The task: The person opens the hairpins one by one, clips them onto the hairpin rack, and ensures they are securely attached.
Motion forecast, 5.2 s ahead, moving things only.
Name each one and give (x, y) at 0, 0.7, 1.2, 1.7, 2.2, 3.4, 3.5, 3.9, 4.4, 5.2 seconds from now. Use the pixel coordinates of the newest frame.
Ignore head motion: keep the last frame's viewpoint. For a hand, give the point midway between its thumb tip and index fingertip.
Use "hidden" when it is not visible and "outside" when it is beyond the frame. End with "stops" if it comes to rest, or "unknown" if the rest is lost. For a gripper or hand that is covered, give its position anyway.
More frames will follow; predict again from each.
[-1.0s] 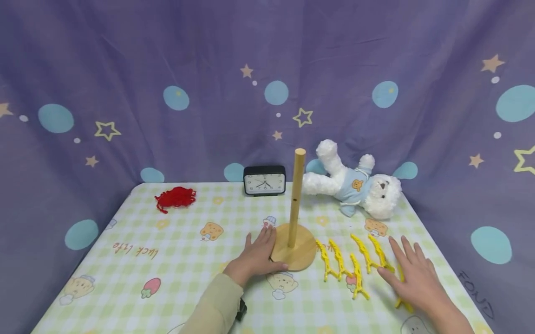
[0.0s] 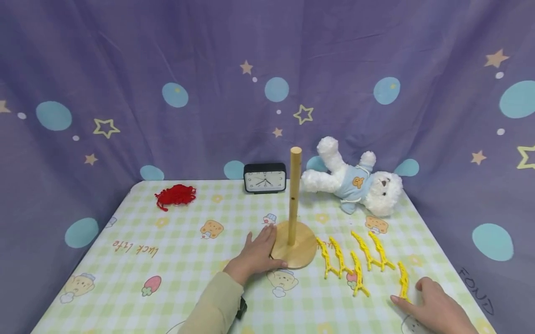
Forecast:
yellow hair clip: (404, 282) (404, 279) (407, 276) (413, 260) (393, 237) (334, 226) (332, 227) (323, 229) (311, 233) (295, 233)
right hand: (400, 298) (394, 302) (401, 295) (406, 279) (392, 255) (339, 232) (337, 232) (332, 233) (316, 234) (301, 235)

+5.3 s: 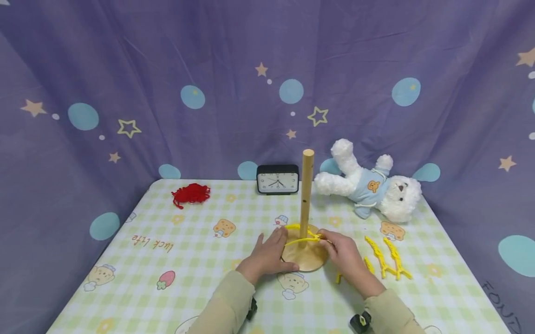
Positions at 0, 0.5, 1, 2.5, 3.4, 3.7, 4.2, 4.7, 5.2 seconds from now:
yellow hair clip: (395, 257) (395, 257) (395, 257) (395, 257) (396, 258) (397, 257) (398, 253) (392, 238) (376, 227)
right hand: (312, 238) (314, 238) (331, 241) (389, 264) (389, 274) (390, 274) (393, 268) (388, 254) (375, 241)

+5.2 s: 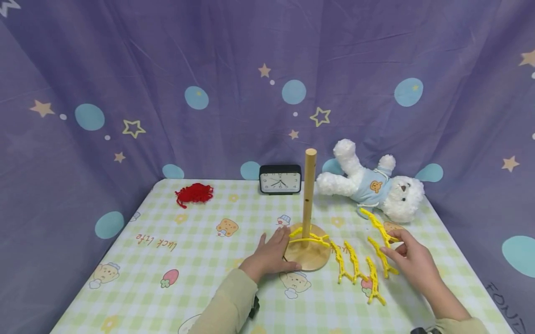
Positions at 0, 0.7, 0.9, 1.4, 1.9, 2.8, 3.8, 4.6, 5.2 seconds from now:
yellow hair clip: (379, 226) (354, 223) (348, 225) (333, 228) (320, 231) (309, 234) stops
right hand: (377, 241) (359, 233) (351, 233) (341, 234) (324, 233) (313, 236) (343, 241) (371, 254) (378, 265)

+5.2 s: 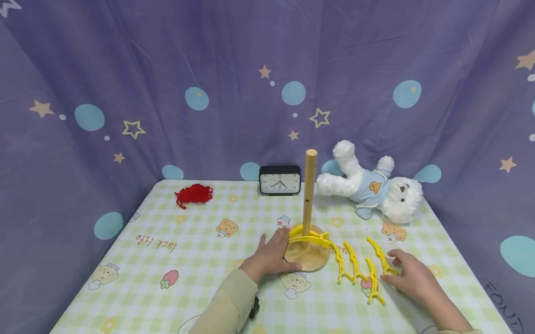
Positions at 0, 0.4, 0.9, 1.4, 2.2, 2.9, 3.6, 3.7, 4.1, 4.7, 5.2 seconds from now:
yellow hair clip: (381, 255) (381, 255) (381, 255) (381, 255) (379, 252) (375, 239) (356, 231) (354, 232) (344, 229) (325, 229) (314, 229)
right hand: (378, 265) (378, 270) (376, 272) (377, 273) (377, 267) (374, 253) (361, 241) (359, 240) (350, 236) (334, 232) (319, 232)

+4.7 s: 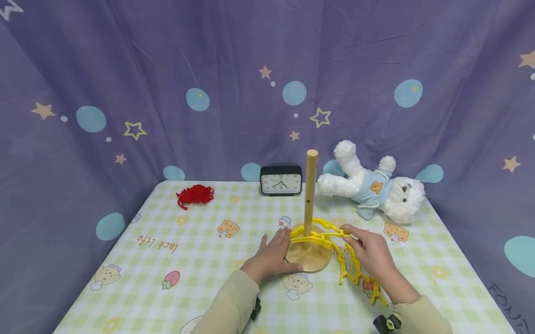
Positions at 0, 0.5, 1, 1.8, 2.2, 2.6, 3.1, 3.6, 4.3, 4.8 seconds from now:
yellow hair clip: (327, 229) (316, 229) (310, 231) stops
yellow hair clip: (376, 288) (376, 288) (376, 288) (376, 288) (376, 288) (376, 288) (376, 288) (376, 281) (373, 267) (369, 252)
right hand: (335, 233) (320, 232) (314, 233) (323, 234) (338, 241) (352, 251) (364, 270) (364, 281) (367, 287) (366, 266)

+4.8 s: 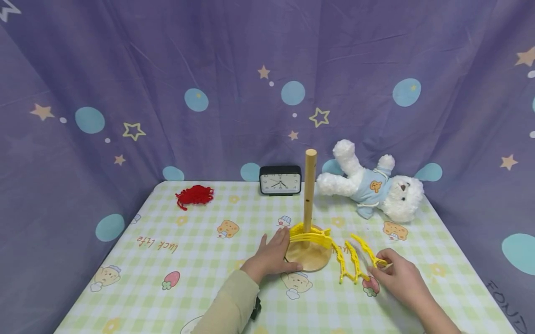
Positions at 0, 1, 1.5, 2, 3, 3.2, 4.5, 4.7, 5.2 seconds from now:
yellow hair clip: (368, 250) (344, 229) (327, 227) (317, 225) (311, 230) stops
right hand: (365, 264) (353, 235) (337, 231) (323, 227) (317, 229) (320, 230) (348, 269) (349, 272) (349, 277)

